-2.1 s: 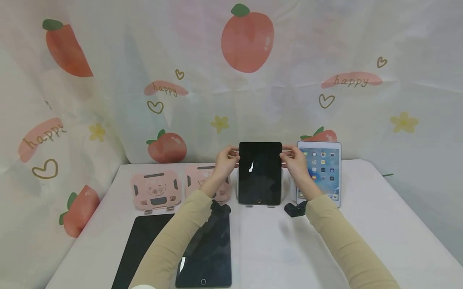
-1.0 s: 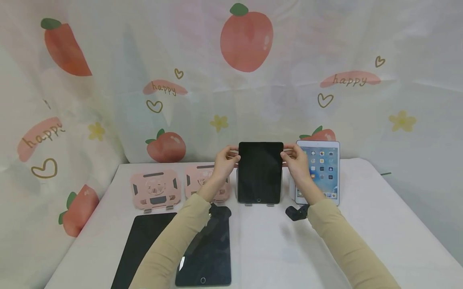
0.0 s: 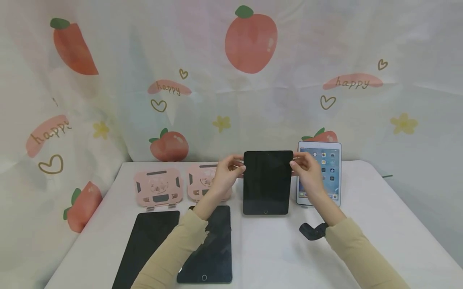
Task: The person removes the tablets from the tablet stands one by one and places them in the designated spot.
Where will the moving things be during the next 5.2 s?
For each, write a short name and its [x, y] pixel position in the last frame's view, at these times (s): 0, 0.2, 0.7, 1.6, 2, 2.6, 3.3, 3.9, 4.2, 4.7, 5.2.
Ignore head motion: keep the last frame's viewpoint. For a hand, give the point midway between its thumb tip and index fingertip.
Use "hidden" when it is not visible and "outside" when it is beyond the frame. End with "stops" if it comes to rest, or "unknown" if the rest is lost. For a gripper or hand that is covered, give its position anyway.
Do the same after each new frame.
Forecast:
black tablet: [267, 182] [268, 187] [268, 202] [271, 223] [271, 230] [270, 235] [269, 238] [269, 241] stops
left hand: [254, 163] [254, 168] [253, 179] [254, 196] [254, 202] [254, 205] [253, 210] [251, 214] stops
right hand: [299, 157] [300, 162] [300, 173] [300, 190] [299, 197] [298, 202] [296, 207] [294, 212] stops

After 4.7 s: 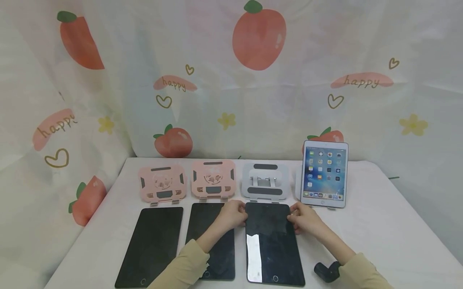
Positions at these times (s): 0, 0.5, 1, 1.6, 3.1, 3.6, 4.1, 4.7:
left hand: [254, 211] [253, 211] [253, 210] [264, 210] [298, 190] [302, 183] [307, 169] [310, 152]
right hand: [298, 214] [297, 215] [297, 215] [301, 217] [337, 202] [352, 187] [360, 174] [362, 157]

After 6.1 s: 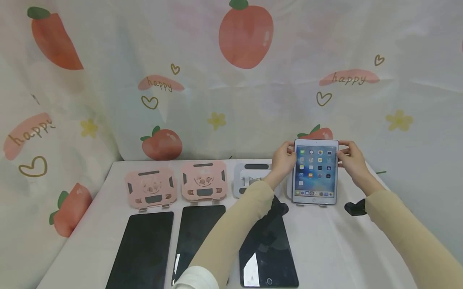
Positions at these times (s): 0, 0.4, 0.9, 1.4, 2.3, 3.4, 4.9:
white tablet with app icons: [315, 172] [317, 172] [319, 172] [322, 174] [333, 186] [338, 221] [336, 245]
left hand: [303, 148] [305, 148] [307, 149] [310, 151] [320, 164] [321, 191] [310, 214]
right hand: [346, 146] [349, 146] [352, 148] [356, 150] [369, 162] [369, 188] [353, 208]

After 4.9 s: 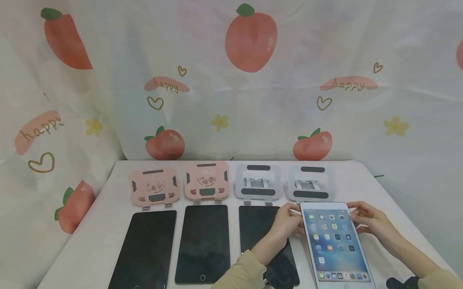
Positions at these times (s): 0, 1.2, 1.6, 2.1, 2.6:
right hand: [352, 210] [347, 212] [348, 212] [346, 215] [343, 207]

